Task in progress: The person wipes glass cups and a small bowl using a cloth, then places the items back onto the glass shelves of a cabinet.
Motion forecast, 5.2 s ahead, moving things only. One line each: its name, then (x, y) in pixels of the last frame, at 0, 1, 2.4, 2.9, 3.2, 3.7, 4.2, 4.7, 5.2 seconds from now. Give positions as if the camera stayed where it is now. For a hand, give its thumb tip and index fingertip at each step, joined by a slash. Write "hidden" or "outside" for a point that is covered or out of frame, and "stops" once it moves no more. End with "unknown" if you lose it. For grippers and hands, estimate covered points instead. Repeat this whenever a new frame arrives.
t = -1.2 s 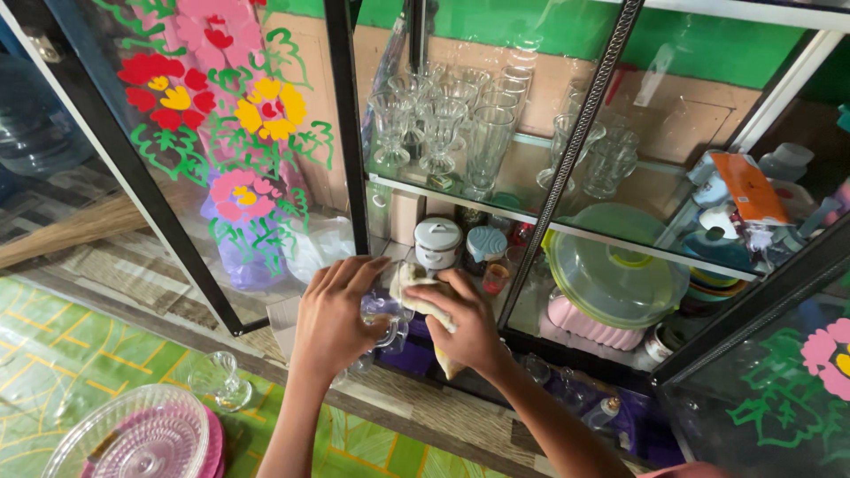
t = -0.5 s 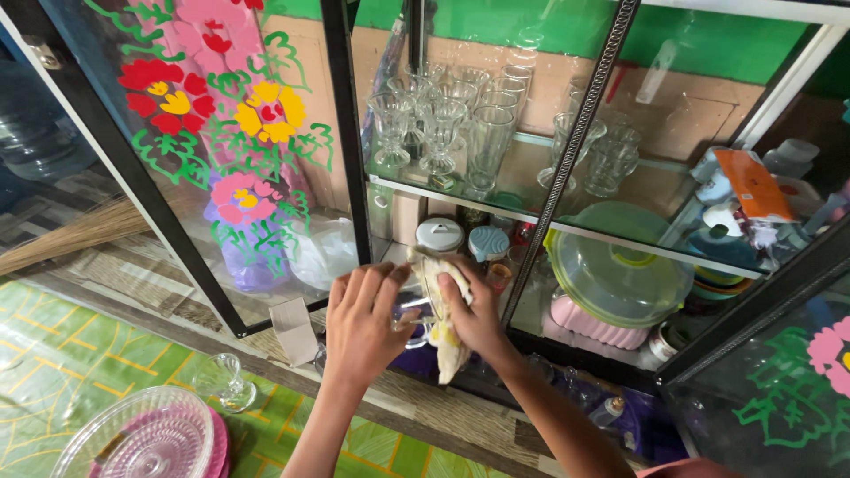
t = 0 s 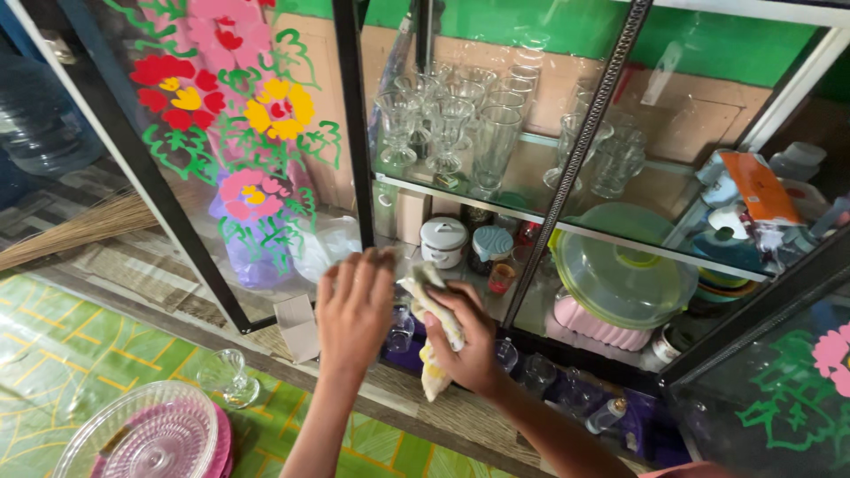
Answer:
clear glass mug: (396, 305) (419, 289) (425, 345) (424, 313) (425, 306) (434, 302) (425, 309) (426, 311) (436, 337)
cream and yellow cloth: (433, 321) (437, 305) (457, 334) (458, 305) (450, 338) (450, 315) (441, 331) (448, 322) (467, 337)
left hand: (382, 278)/(383, 253) (420, 283)/(400, 251) (416, 287)/(433, 296) (375, 289)/(390, 296) (368, 274)/(378, 308) (432, 266)/(425, 294) (409, 261)/(413, 299) (403, 260)/(393, 296) (406, 303)/(411, 314)
right hand: (427, 314)/(427, 293) (448, 314)/(444, 284) (436, 323)/(437, 321) (459, 272)/(439, 268) (457, 287)/(429, 281) (460, 317)/(464, 290) (427, 343)/(435, 321) (428, 340)/(443, 320) (471, 328)/(476, 299)

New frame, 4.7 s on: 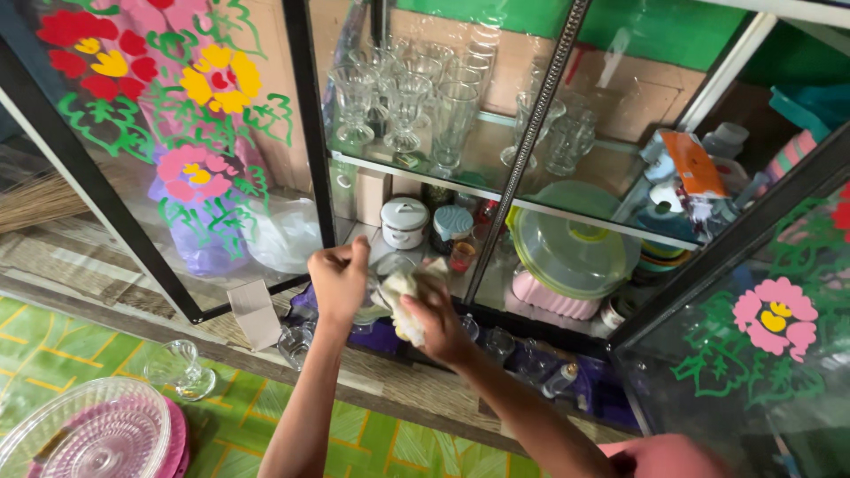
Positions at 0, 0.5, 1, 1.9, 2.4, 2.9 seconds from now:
clear glass mug: (386, 285) (399, 312) (421, 342) (435, 332) (543, 264) (626, 190)
cream and yellow cloth: (409, 295) (429, 309) (439, 386) (445, 386) (445, 386) hidden
left hand: (361, 236)/(352, 273) (367, 280)/(373, 291) (395, 314)/(397, 337) (413, 294)/(420, 313) (505, 223)/(515, 225) (599, 223)/(606, 178)
right hand: (390, 314)/(403, 293) (432, 300)/(436, 272) (437, 355)/(436, 322) (429, 361)/(437, 320) (522, 273)/(563, 241) (603, 207)/(651, 181)

